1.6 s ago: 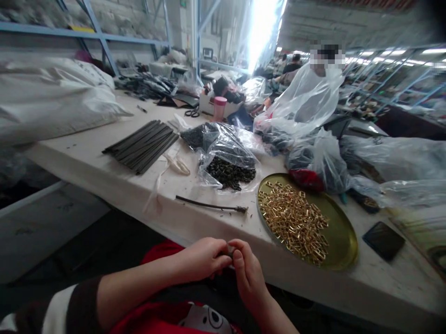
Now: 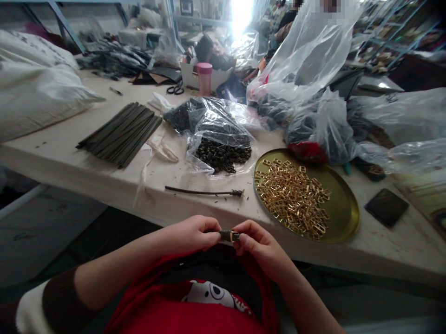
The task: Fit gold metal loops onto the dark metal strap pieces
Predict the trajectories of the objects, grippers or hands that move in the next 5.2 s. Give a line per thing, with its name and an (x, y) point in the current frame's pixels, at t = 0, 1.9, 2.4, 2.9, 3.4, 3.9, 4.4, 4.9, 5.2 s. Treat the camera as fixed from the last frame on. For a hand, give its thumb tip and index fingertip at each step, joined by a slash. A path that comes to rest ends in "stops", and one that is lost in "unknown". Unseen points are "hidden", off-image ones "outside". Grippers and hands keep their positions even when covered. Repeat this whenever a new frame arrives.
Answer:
dark strap with gold buckle: (225, 236) (200, 185) stops
dark strap: hidden hidden (214, 223) (211, 298) (209, 291) (216, 309) (207, 260) (193, 187) (194, 180)
left hand: (223, 238)/(220, 246) (138, 144)/(134, 141) (184, 256)/(186, 253) (214, 325)/(216, 302) (208, 316)/(213, 290) (216, 327)/(220, 305) (210, 273)/(212, 258) (192, 187)/(197, 193) (192, 184)/(194, 184)
right hand: (239, 236)/(235, 236) (226, 196)/(228, 182) (258, 201)/(248, 199) (231, 268)/(233, 293) (223, 273)/(223, 276) (227, 295)/(217, 295) (217, 256)/(212, 259) (227, 172)/(228, 178) (227, 169)/(229, 172)

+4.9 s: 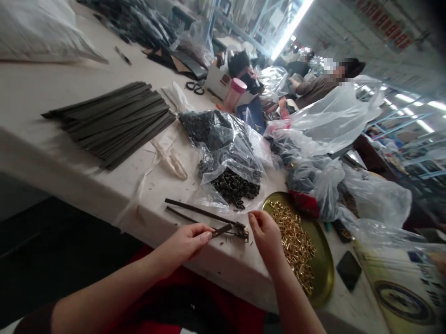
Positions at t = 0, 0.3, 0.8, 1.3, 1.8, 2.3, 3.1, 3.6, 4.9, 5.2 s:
dark strap: (215, 233) (212, 219) (226, 236) (257, 273) (259, 277) (253, 249) (248, 247) (244, 258) (240, 243) (251, 265)
gold metal buckle: hidden hidden hidden hidden hidden hidden (257, 260) (257, 275) (250, 256) (249, 259)
small black keeper loop: hidden hidden (248, 220) (267, 269) (256, 277) (250, 251) hidden hidden hidden hidden
left hand: (216, 235)/(215, 240) (209, 224)/(211, 223) (230, 236)/(233, 234) (254, 276)/(249, 282) (258, 288)/(256, 265) (253, 254)/(245, 265) (257, 261)/(252, 258) (256, 277)/(255, 274) (250, 257)/(249, 254) (248, 267)/(247, 263)
right hand: (249, 218)/(245, 221) (240, 204)/(240, 207) (249, 219)/(251, 222) (272, 269)/(268, 262) (260, 279)/(260, 256) (279, 231)/(278, 230) (260, 265)/(258, 262) (261, 283)/(257, 278) (253, 261)/(252, 246) (251, 264)/(250, 250)

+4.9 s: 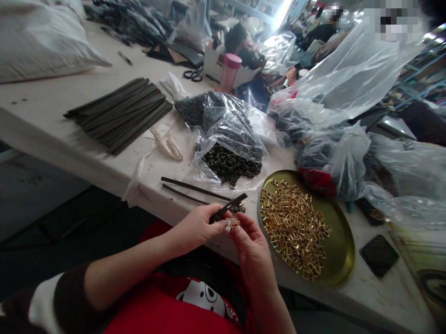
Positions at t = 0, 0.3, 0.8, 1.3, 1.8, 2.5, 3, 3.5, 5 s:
dark strap: (222, 211) (234, 231) (224, 221) (226, 222) (222, 224) (219, 230) (226, 237) (225, 235) (228, 242)
gold metal buckle: (233, 223) (232, 225) (230, 230) (236, 229) (246, 221) (231, 228) (222, 236) (223, 235) (223, 245)
left hand: (230, 222)/(232, 221) (229, 231)/(231, 230) (229, 233)/(226, 232) (232, 227)/(227, 234) (223, 231)/(222, 237) (219, 236)/(221, 243) (219, 241)/(217, 248) (221, 243)/(222, 247) (223, 246)/(220, 255)
right hand: (236, 227)/(238, 215) (233, 229)/(235, 218) (235, 232)/(236, 217) (238, 230)/(239, 221) (249, 229)/(249, 216) (233, 234)/(235, 221) (221, 239)/(227, 233) (226, 237)/(226, 237) (226, 245)/(226, 240)

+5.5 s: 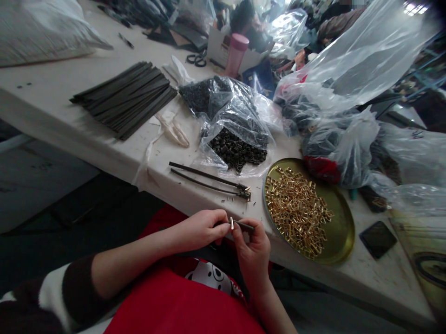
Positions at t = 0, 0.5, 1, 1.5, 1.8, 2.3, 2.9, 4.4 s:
dark strap: (236, 225) (232, 230) (230, 232) (233, 227) (230, 227) (227, 227) (236, 215) (234, 209)
gold metal buckle: (231, 223) (227, 228) (231, 231) (232, 228) (232, 227) (230, 227) hidden (234, 208)
left hand: (232, 227)/(225, 236) (231, 232)/(225, 240) (229, 236)/(226, 244) (233, 232)/(227, 242) (235, 232)/(225, 240) (223, 231)/(223, 242) (239, 212)/(244, 217) (230, 210)/(232, 216)
right hand: (235, 227)/(238, 227) (243, 235)/(235, 230) (233, 239)/(236, 242) (235, 231)/(239, 231) (235, 234)/(233, 232) (241, 233)/(232, 227) (238, 208)/(238, 205) (240, 209)/(233, 205)

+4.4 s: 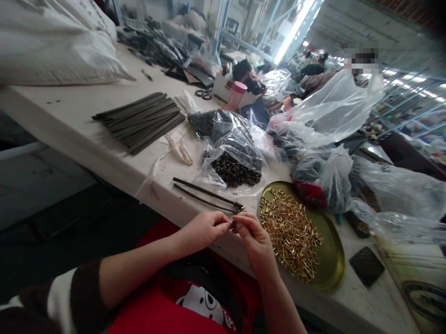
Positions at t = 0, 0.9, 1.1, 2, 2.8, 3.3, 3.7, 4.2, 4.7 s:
dark strap: (233, 225) (236, 223) (238, 228) (229, 241) (229, 247) (230, 243) (229, 250) (231, 246) (228, 201)
gold metal buckle: (233, 224) (230, 220) (233, 227) (234, 239) (241, 246) (244, 245) (239, 253) (245, 256) hidden
left hand: (230, 226)/(230, 232) (229, 220)/(235, 211) (233, 228)/(241, 215) (229, 243)/(232, 240) (231, 248)/(227, 249) (232, 244)/(229, 242) (230, 251)/(228, 250) (233, 252)/(227, 262) (226, 203)/(226, 204)
right hand: (239, 225)/(233, 221) (244, 223)/(236, 219) (241, 222)/(237, 215) (239, 238)/(234, 231) (234, 241)/(234, 247) (238, 236)/(237, 244) (233, 246)/(233, 250) (236, 249)/(229, 244) (232, 208)/(234, 197)

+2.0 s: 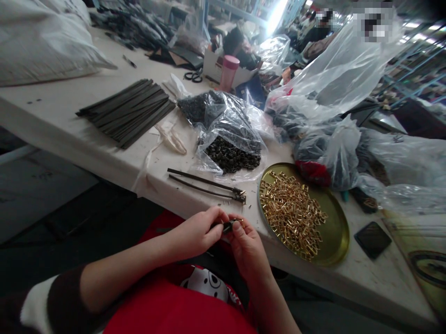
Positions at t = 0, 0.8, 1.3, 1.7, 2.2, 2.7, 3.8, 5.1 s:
dark strap: (226, 226) (226, 231) (228, 228) (228, 234) (229, 231) (224, 188) (207, 178) (207, 178)
dark strap: hidden hidden hidden hidden hidden hidden (182, 136) (234, 209)
gold metal buckle: (231, 224) (239, 231) (243, 229) (238, 237) (244, 239) hidden hidden (245, 194)
left hand: (225, 229)/(229, 225) (228, 233)/(224, 235) (229, 229)/(226, 227) (228, 236)/(226, 235) (230, 237)/(226, 246) (222, 190)/(223, 191) (158, 150)/(166, 150) (216, 218)/(213, 218)
right hand: (235, 222)/(231, 216) (231, 226)/(231, 232) (236, 221)/(235, 228) (231, 231)/(232, 235) (234, 233)/(226, 229) (229, 194)/(231, 183) (248, 189)/(248, 180) (265, 200)/(268, 210)

